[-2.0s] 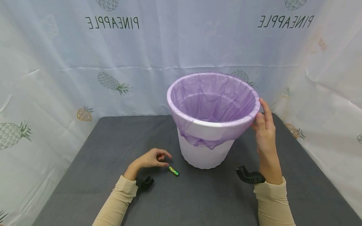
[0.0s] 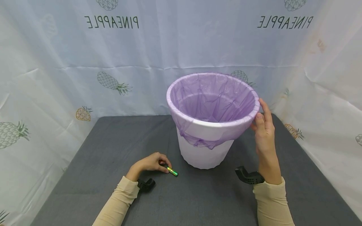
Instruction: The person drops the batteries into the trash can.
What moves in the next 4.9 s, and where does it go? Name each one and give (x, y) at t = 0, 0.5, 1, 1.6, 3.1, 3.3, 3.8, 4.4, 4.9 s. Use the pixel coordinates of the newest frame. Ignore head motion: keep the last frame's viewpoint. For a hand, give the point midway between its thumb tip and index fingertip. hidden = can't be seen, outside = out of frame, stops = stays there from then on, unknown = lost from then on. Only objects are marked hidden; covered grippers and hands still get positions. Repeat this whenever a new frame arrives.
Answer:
green and yellow battery: (172, 171) (172, 169) (169, 160) (164, 150) (157, 125) (156, 122) (153, 113) (157, 105) (164, 100)
left hand: (169, 173) (169, 171) (166, 163) (161, 153) (152, 129) (151, 127) (149, 117) (152, 110) (159, 104)

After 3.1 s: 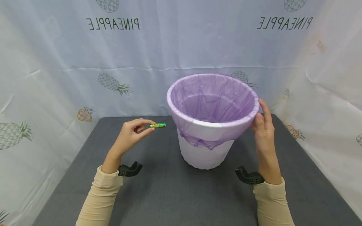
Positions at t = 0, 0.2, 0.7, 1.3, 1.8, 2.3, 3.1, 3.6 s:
green and yellow battery: (157, 126) (156, 123) (154, 113) (157, 105) (164, 100) (172, 98) (176, 101) hidden
left hand: (153, 130) (152, 127) (150, 118) (152, 110) (160, 104) (167, 102) (172, 102) (161, 106)

